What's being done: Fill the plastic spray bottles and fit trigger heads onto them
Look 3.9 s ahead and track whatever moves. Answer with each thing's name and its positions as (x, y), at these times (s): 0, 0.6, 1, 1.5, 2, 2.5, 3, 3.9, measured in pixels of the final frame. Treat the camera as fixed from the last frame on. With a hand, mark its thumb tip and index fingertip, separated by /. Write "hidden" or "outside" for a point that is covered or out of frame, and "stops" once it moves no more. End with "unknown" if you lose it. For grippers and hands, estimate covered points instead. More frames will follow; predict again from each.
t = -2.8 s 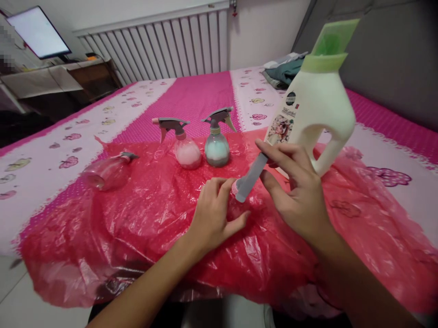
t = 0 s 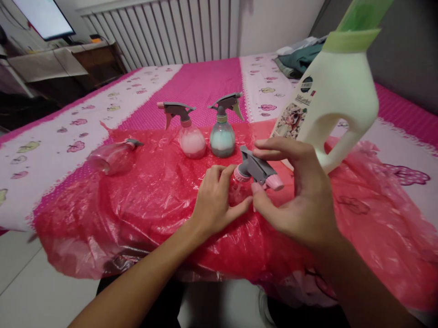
grey and pink trigger spray head: (257, 170) (257, 162) (262, 165) (255, 167) (255, 187) (279, 187) (274, 177) (262, 159)
left hand: (250, 195)/(240, 168) (251, 196)/(241, 171) (252, 200)/(247, 171) (255, 203)/(246, 174) (255, 208)/(250, 179) (266, 208)/(256, 176) (261, 201)/(250, 170) (252, 197)/(244, 168)
right hand: (258, 183)/(257, 150) (273, 163)/(264, 149) (276, 162)/(265, 130) (238, 196)/(243, 140) (269, 191)/(241, 186) (268, 192)/(279, 207) (263, 179)/(270, 180) (268, 155)/(288, 152)

